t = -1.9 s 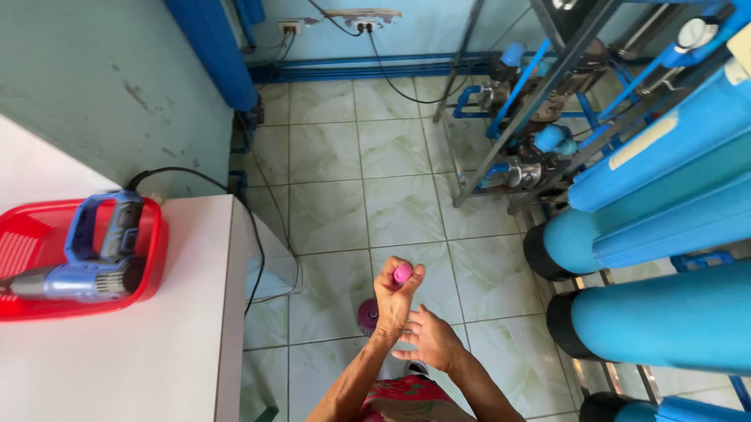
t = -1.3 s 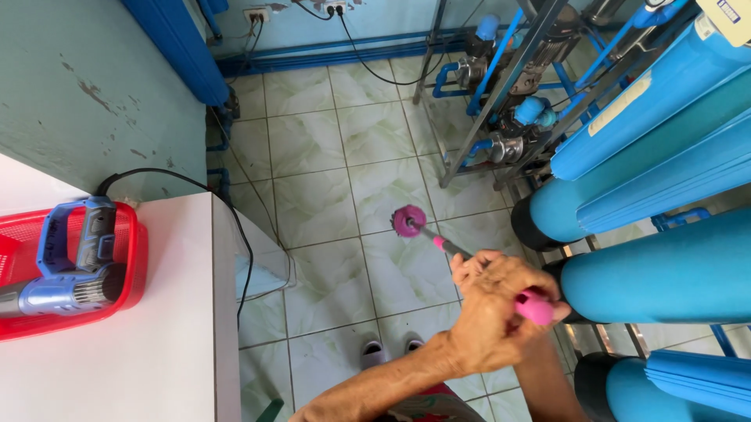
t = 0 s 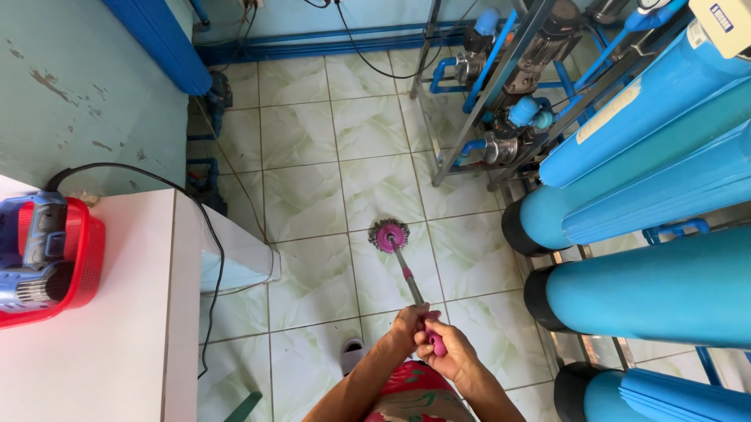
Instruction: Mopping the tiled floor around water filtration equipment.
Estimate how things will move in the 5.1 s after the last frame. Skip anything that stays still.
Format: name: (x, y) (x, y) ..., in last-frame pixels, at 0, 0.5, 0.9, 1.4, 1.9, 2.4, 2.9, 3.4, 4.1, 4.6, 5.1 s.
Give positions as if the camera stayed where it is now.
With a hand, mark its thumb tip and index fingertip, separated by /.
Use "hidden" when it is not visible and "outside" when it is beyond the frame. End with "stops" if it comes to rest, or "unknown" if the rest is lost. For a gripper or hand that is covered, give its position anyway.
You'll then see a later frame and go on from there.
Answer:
pink spin mop with grey handle: (407, 273) (413, 251) (412, 227) (407, 182) (406, 170) (440, 225) (430, 170) (425, 213) (408, 174) (395, 206) (384, 181)
left hand: (425, 304)/(436, 313) (434, 277)/(447, 291) (431, 262)/(434, 269) (428, 216)/(425, 224) (424, 212)/(421, 207) (456, 283)/(452, 276) (444, 205)/(449, 213) (447, 272)/(439, 261) (421, 221)/(418, 212) (424, 256)/(414, 250) (405, 227)/(399, 220)
right hand: (428, 320)/(427, 325) (439, 290)/(441, 294) (434, 266)/(434, 272) (428, 213)/(429, 217) (428, 210)/(424, 209) (460, 279)/(454, 277) (447, 202)/(450, 206) (454, 263)/(448, 260) (425, 212)/(423, 211) (428, 246)/(423, 246) (410, 220)/(406, 217)

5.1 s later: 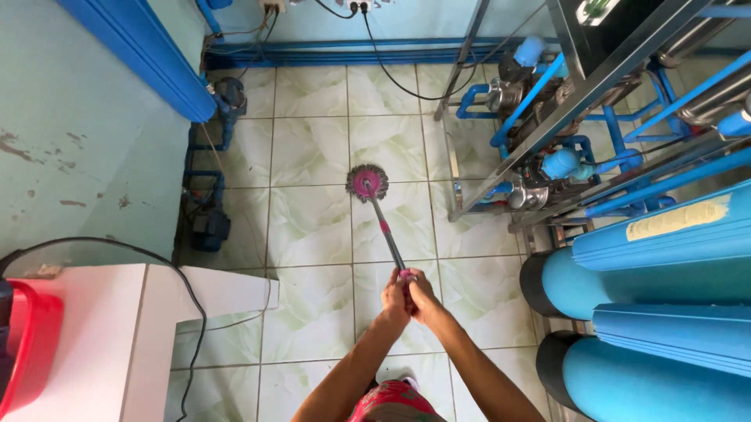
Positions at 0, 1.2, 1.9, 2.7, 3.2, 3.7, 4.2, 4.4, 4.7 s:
pink spin mop with grey handle: (384, 225) (350, 237) (345, 193) (329, 112) (346, 168) (348, 151) (360, 150) (377, 182) (391, 182)
left hand: (402, 277)/(398, 267) (379, 281)/(372, 289) (364, 224)/(365, 230) (343, 147)/(347, 153) (368, 219)/(370, 220) (357, 194)/(357, 199) (373, 200)/(374, 207) (386, 233)/(389, 232) (400, 231)/(397, 227)
right hand: (407, 274)/(404, 269) (374, 278)/(374, 282) (366, 226)/(365, 226) (343, 143)/(341, 140) (367, 215)/(362, 211) (360, 193)/(357, 190) (373, 199)/(368, 197) (387, 233)/(383, 228) (399, 227)/(396, 224)

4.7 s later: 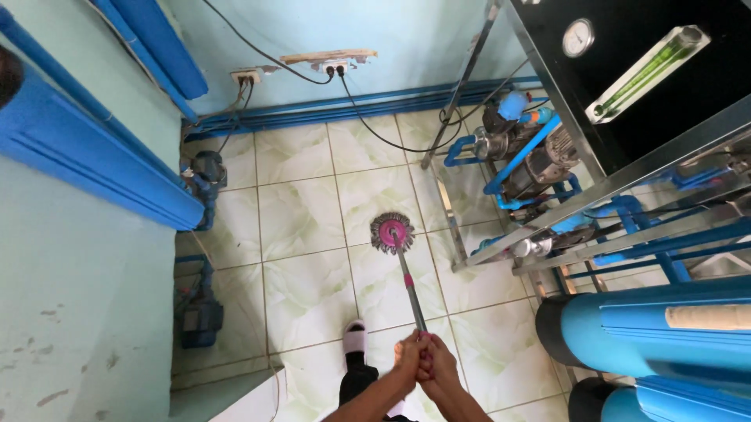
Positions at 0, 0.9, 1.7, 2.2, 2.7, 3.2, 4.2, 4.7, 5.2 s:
pink spin mop with grey handle: (408, 281) (432, 211) (383, 232) (367, 160) (350, 169) (337, 183) (301, 184) (283, 186) (265, 185)
left hand: (426, 336)/(421, 327) (447, 255)/(449, 261) (410, 278)/(411, 286) (389, 192)/(391, 191) (369, 210)/(372, 210) (359, 219)/(363, 219) (324, 218)/(329, 217) (307, 228)/(312, 229) (289, 216)/(295, 215)
right hand: (427, 336)/(422, 332) (451, 252)/(446, 261) (411, 276)/(412, 270) (389, 195)/(388, 191) (373, 212)/(364, 208) (366, 226)/(361, 219) (330, 222)/(333, 219) (312, 230)/(312, 226) (296, 221)/(296, 216)

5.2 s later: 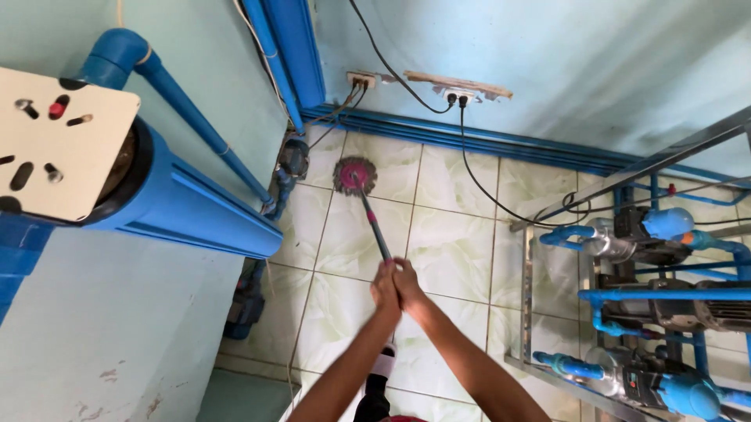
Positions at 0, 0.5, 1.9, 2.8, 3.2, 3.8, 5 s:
pink spin mop with grey handle: (371, 217) (345, 241) (320, 350) (316, 354) (327, 343) (357, 349) (399, 352)
left hand: (390, 262)/(393, 260) (364, 293)/(365, 288) (355, 412)/(371, 404) (353, 413)/(360, 405) (358, 409)/(363, 404) (376, 419)/(380, 416) (412, 417)/(415, 416)
right hand: (391, 264)/(391, 257) (365, 295)/(360, 293) (358, 420)/(355, 406) outside/(354, 412) (358, 418)/(361, 404) outside/(382, 419) outside/(412, 413)

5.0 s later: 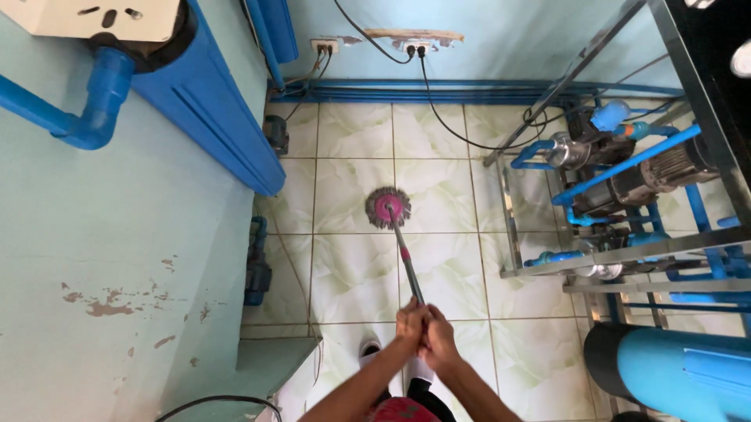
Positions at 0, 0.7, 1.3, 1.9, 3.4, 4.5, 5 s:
pink spin mop with grey handle: (404, 253) (405, 268) (396, 370) (331, 301) (412, 369) (468, 370) (474, 328)
left hand: (423, 305)/(427, 307) (422, 326)/(421, 316) outside/(436, 417) (372, 338)/(369, 334) outside/(453, 421) outside (492, 393)/(486, 390)
right hand: (427, 312)/(423, 303) (426, 330)/(418, 320) outside (374, 361)/(362, 347) outside outside (497, 409)/(491, 398)

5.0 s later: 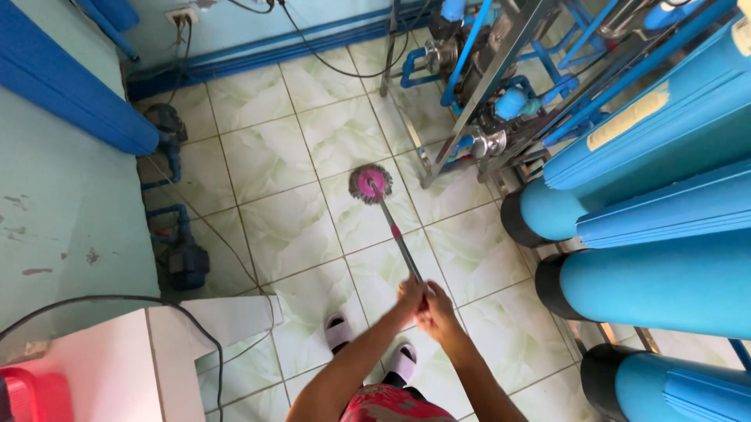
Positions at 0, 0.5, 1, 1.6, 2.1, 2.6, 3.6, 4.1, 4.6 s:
pink spin mop with grey handle: (395, 232) (424, 277) (414, 215) (399, 139) (397, 128) (413, 204) (462, 247) (464, 235) (463, 215)
left hand: (425, 282)/(421, 282) (448, 338)/(439, 324) (437, 266)/(427, 263) (415, 181)/(416, 182) (413, 172)/(412, 176) (436, 264)/(426, 260) (469, 314)/(467, 310) (473, 305)/(466, 305) (471, 274)/(468, 273)
right hand: (427, 289)/(421, 283) (450, 345)/(441, 338) (435, 265)/(425, 265) (411, 184)/(405, 184) (409, 171)/(405, 174) (433, 261)/(429, 256) (460, 314)/(459, 305) (468, 299)/(465, 291) (463, 279)/(460, 269)

